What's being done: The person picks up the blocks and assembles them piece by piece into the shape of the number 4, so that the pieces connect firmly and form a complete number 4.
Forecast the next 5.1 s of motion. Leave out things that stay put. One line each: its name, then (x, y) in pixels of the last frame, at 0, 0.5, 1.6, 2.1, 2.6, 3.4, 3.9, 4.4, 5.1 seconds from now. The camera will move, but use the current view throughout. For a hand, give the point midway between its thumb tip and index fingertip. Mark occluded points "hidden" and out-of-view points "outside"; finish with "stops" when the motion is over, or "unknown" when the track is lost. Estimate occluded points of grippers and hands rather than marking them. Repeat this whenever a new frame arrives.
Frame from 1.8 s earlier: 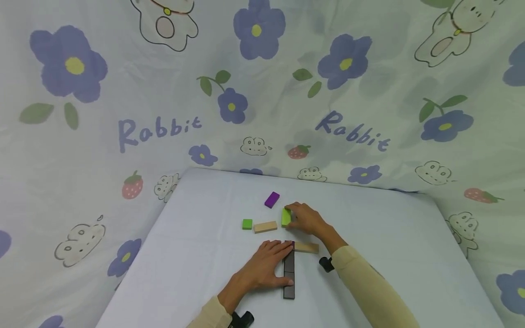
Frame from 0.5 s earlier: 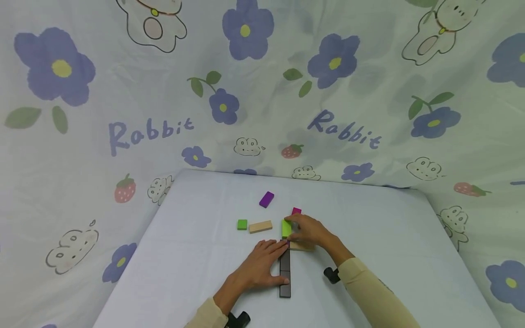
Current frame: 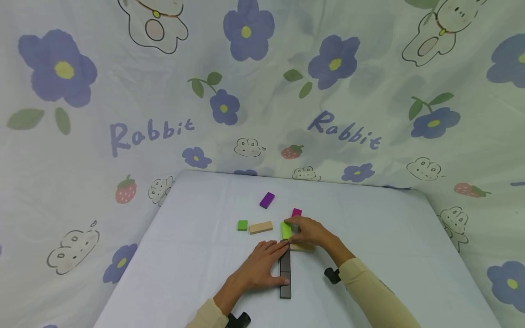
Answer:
right hand: (278, 233) (278, 233) (277, 233) (277, 232) (278, 243) (276, 255) unknown

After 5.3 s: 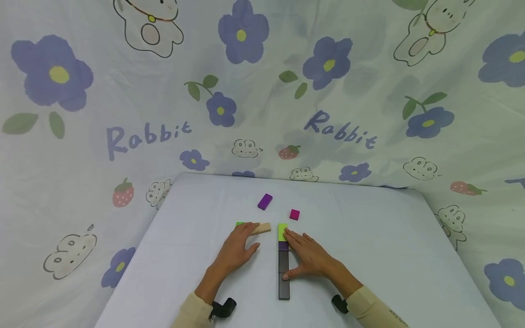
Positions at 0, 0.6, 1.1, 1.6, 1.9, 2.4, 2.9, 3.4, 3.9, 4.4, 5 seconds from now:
long natural wood block: (260, 228) (260, 228) (261, 228) (260, 229) (259, 233) (264, 237) (267, 243) stops
left hand: (250, 237) (246, 228) (253, 228) (253, 231) (253, 234) (258, 240) (261, 245) stops

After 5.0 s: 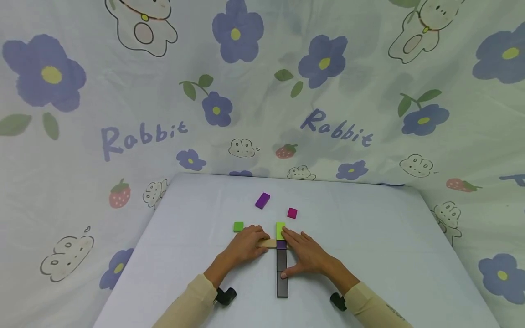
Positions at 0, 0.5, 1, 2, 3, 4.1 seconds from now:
green square block: (239, 227) (239, 227) (239, 227) (239, 227) (240, 232) (247, 242)
left hand: (260, 246) (260, 246) (253, 238) (232, 227) (234, 235) (241, 245)

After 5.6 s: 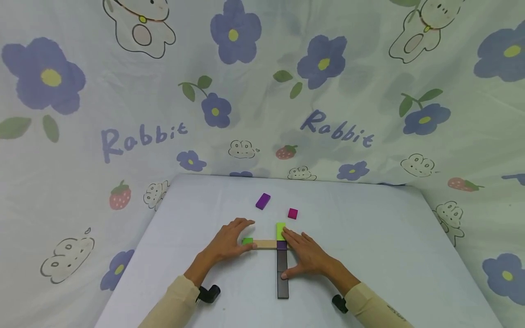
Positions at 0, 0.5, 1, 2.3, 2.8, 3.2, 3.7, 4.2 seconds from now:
purple rectangular block: (262, 201) (262, 201) (262, 201) (264, 200) (263, 201) (260, 202) (254, 208) (249, 217)
left hand: (246, 235) (244, 222) (248, 208) (257, 201) (256, 202) (254, 203) (248, 209) (243, 218)

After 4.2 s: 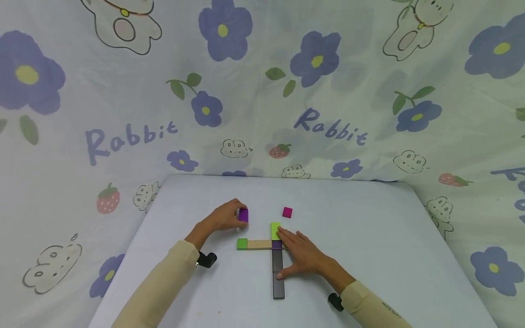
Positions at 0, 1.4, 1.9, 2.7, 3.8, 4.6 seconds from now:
purple rectangular block: (244, 218) (243, 229) stops
left hand: (237, 219) (238, 231) (238, 231) (238, 232) (242, 218) (262, 204)

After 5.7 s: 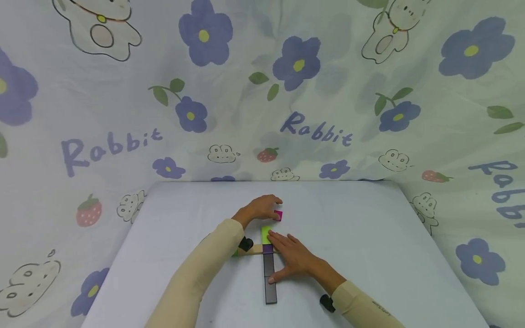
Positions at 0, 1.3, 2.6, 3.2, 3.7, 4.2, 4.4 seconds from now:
magenta square block: (278, 216) (274, 212) (242, 215) (234, 220) stops
left hand: (272, 212) (267, 214) (235, 218) (227, 223) stops

